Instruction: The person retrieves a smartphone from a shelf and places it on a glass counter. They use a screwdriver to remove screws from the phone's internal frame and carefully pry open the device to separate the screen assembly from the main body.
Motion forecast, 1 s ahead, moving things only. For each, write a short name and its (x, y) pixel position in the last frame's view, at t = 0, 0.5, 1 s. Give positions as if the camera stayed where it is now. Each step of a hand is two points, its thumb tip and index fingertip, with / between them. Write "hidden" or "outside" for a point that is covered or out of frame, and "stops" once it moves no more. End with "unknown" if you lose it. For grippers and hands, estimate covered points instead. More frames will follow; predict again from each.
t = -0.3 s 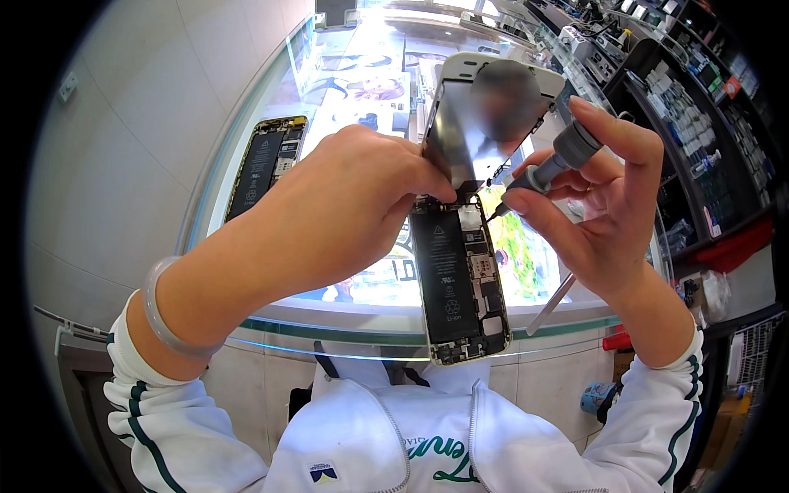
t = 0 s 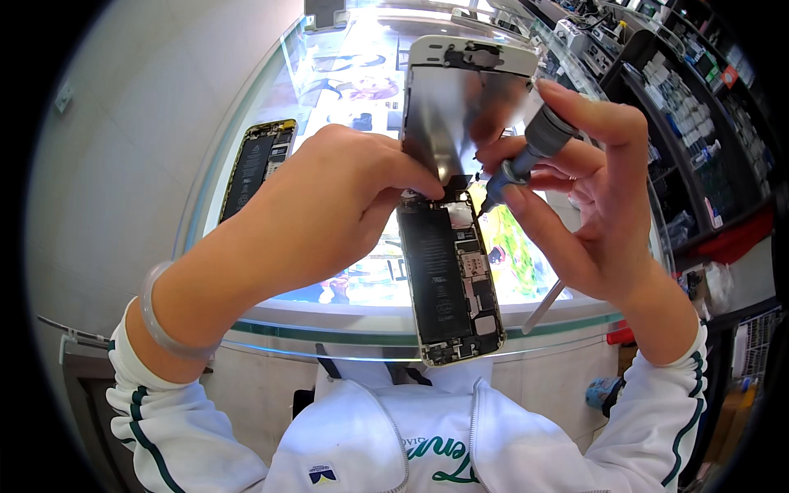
right hand: (508, 197)/(544, 90) (486, 194)/(538, 87) (496, 183)/(539, 85)

